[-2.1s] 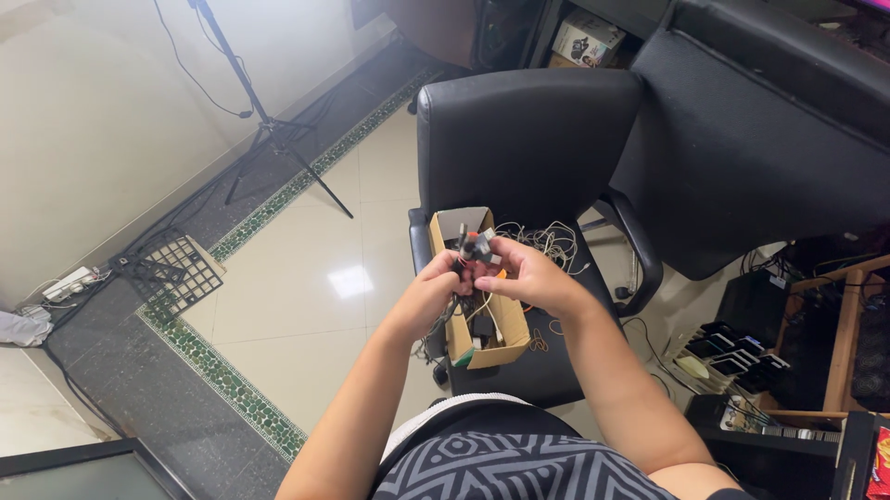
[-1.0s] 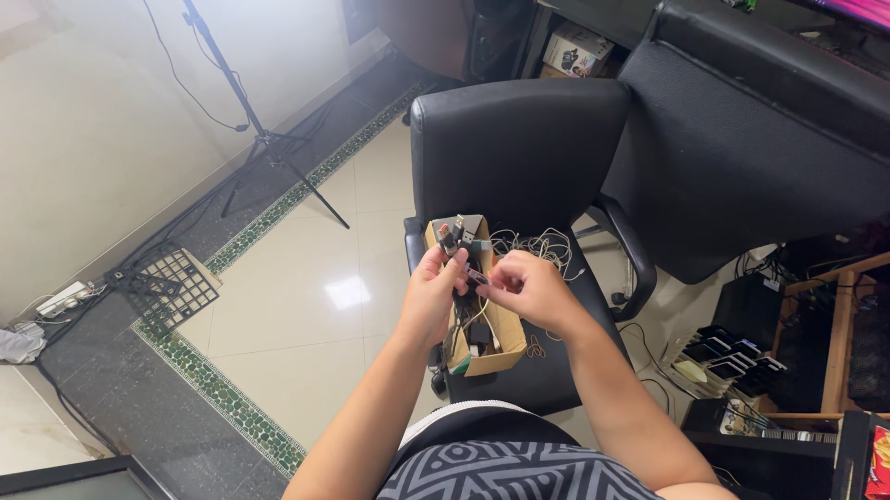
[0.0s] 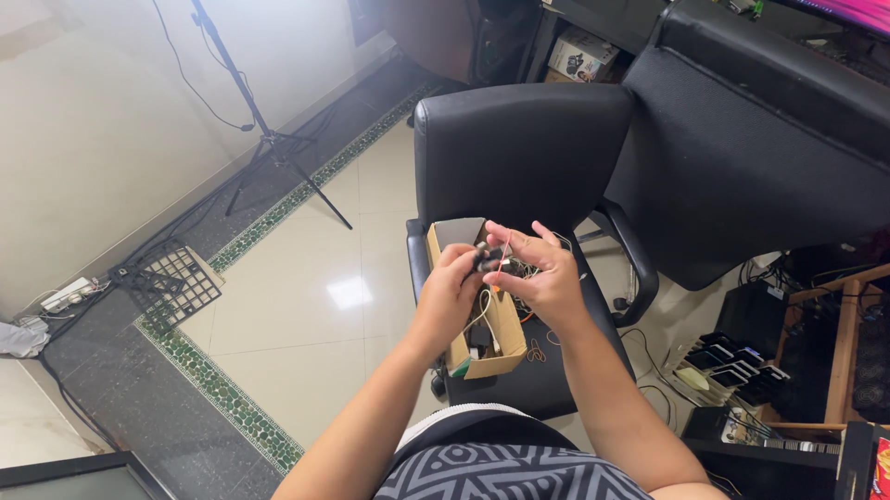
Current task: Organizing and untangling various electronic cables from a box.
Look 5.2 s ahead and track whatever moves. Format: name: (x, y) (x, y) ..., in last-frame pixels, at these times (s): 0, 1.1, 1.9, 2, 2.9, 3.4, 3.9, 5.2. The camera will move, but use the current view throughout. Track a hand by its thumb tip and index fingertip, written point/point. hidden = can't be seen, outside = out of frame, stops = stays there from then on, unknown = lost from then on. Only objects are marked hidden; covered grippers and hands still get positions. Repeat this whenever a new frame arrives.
bundle of black USB cables: (483, 260) (477, 267) (449, 219) (453, 218) (444, 230) (444, 233) (511, 268) (497, 285)
red rubber band: (505, 246) hidden hidden (461, 226) (472, 265) (481, 254) (553, 242) (488, 277)
left hand: (481, 269)/(485, 253) (481, 277)/(476, 259) (443, 224)/(462, 229) (442, 229)/(465, 226) (457, 235)/(457, 242) (449, 232)/(463, 239) (514, 285)/(520, 273) (487, 288)/(472, 276)
right hand: (484, 282)/(489, 229) (481, 285)/(481, 246) (451, 292)/(440, 269) (457, 284)/(450, 261) (499, 288)/(497, 284) (565, 254)/(561, 291) (565, 252)/(544, 202) (489, 302)/(480, 277)

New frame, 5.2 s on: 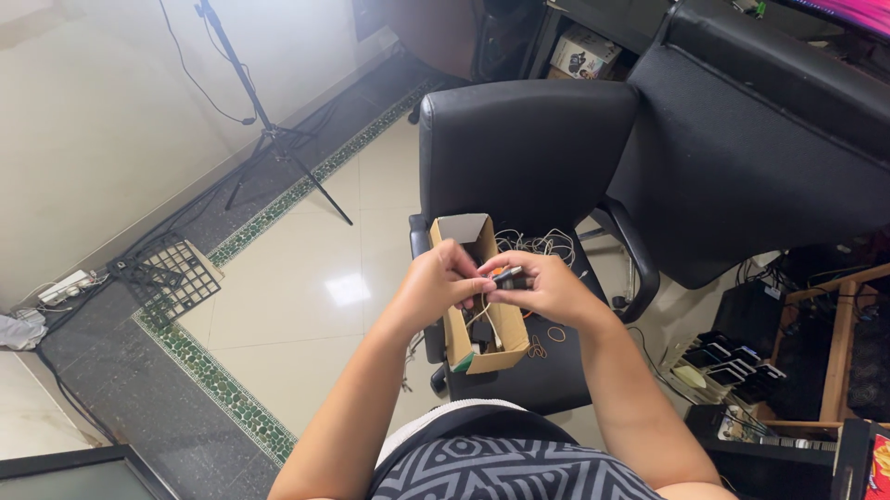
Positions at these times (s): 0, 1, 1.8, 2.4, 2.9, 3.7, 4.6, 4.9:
bundle of black USB cables: (498, 281) (434, 252) (660, 386) (595, 293) (586, 401) (626, 442) (582, 354) (653, 472)
red rubber band: (489, 272) (357, 206) hidden hidden hidden hidden hidden hidden
left hand: (488, 283)/(474, 271) (354, 205)/(364, 213) (645, 425)/(629, 406) (648, 273)/(657, 220) (572, 374)/(564, 357) (694, 394)/(681, 440) (598, 383)/(605, 332) (687, 470)/outside
right hand: (491, 297)/(481, 272) (544, 307)/(550, 328) (748, 403)/(746, 409) (660, 416)/(650, 431) (745, 420)/(738, 423) (643, 454)/(692, 362) (650, 450)/(653, 476) (684, 397)/(678, 428)

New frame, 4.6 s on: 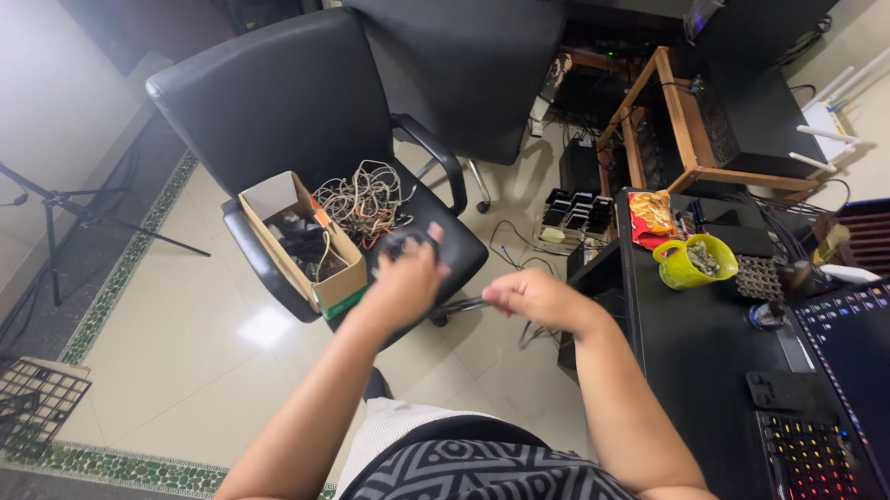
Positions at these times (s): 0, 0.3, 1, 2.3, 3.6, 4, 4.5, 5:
bundle of black USB cables: (412, 253) (491, 312) (389, 221) (452, 327) (308, 249) (307, 229) (309, 223) (302, 223)
left hand: (440, 270)/(427, 226) (488, 291)/(527, 332) (423, 238)/(422, 211) (459, 283)/(477, 309) (300, 233)/(287, 248) (307, 222)/(300, 236) (294, 229)/(304, 246) (309, 217)/(279, 240)
right hand: (488, 298)/(505, 317) (502, 244)/(516, 272) (503, 298)/(510, 314) (464, 310)/(475, 295) (329, 224)/(331, 221) (321, 234)/(313, 221) (326, 241)/(312, 232) (325, 219)/(314, 215)

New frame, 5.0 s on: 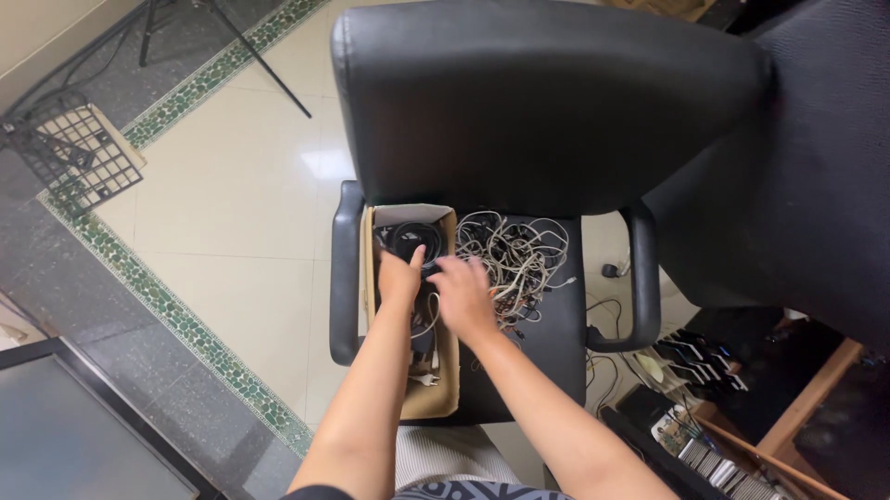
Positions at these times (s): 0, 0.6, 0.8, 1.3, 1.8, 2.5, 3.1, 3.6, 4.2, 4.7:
flat orange cable: (501, 289) (501, 289) (501, 289) (521, 293) (544, 297) (637, 300) (598, 267) (682, 276) (762, 386) (651, 279)
tangle of white and black cables: (512, 264) (512, 264) (512, 264) (525, 266) (544, 260) (573, 282) (571, 311) (555, 300) (550, 380) (554, 437)
left hand: (424, 250)/(377, 244) (406, 250)/(391, 228) (420, 252)/(404, 222) (520, 326)/(528, 268) (627, 280)/(633, 274) (619, 316)/(637, 290) (625, 259)/(621, 275) (570, 242)/(562, 226) (612, 309)/(622, 302) (566, 360)/(581, 297)
right hand: (441, 292)/(432, 278) (537, 300)/(538, 292) (525, 311)/(524, 304) (525, 298)/(519, 298) (544, 308)/(554, 286) (651, 322)/(633, 319) (589, 301)/(605, 283) (708, 310)/(691, 304) (843, 394)/(817, 368) (692, 348)/(658, 328)

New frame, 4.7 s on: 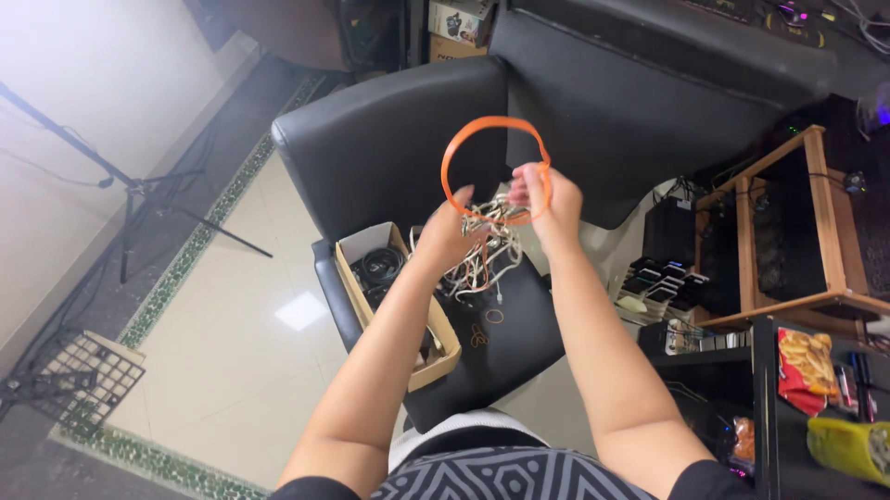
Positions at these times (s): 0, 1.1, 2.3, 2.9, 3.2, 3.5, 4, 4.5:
flat orange cable: (494, 153) (542, 194) (564, 125) (500, 155) (535, 146) (471, 136) (468, 141) (528, 225)
tangle of white and black cables: (480, 250) (509, 224) (499, 259) stops
left hand: (486, 233)/(472, 189) (534, 179)/(537, 186) (527, 142)/(535, 157) (465, 29)/(498, 47) (571, 156)/(550, 143) (530, 103)/(539, 125) (493, 76)/(511, 104) (581, 173)/(580, 185)
right hand: (528, 170)/(515, 178) (550, 209)/(555, 202) (633, 90)/(630, 81) (531, 192)/(526, 164) (589, 79)/(567, 51) (551, 131)/(555, 78) (529, 180)/(521, 204) (560, 185)/(540, 168)

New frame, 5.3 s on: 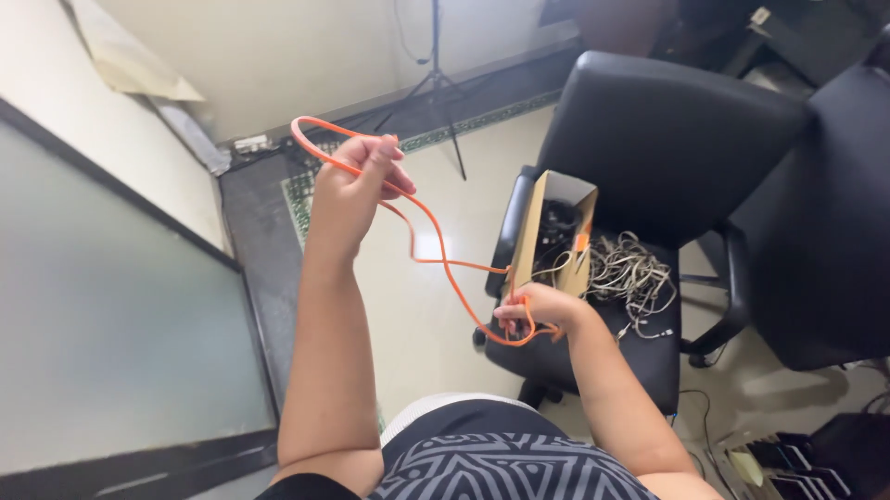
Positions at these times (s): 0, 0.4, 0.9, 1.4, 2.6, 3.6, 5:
flat orange cable: (438, 250) (438, 355) (481, 322) (481, 298) (453, 284) (435, 241) (483, 263)
left hand: (382, 143)/(394, 152) (391, 253)/(363, 263) (471, 285)/(474, 286) (479, 310)/(479, 260) (446, 300)/(444, 282) (328, 221)/(345, 228) (468, 282)/(470, 295)
right hand: (497, 311)/(508, 328) (465, 315)/(476, 305) (471, 286)/(476, 271) (487, 288)/(492, 270) (470, 284)/(468, 275) (521, 262)/(512, 245) (528, 222)/(518, 195)

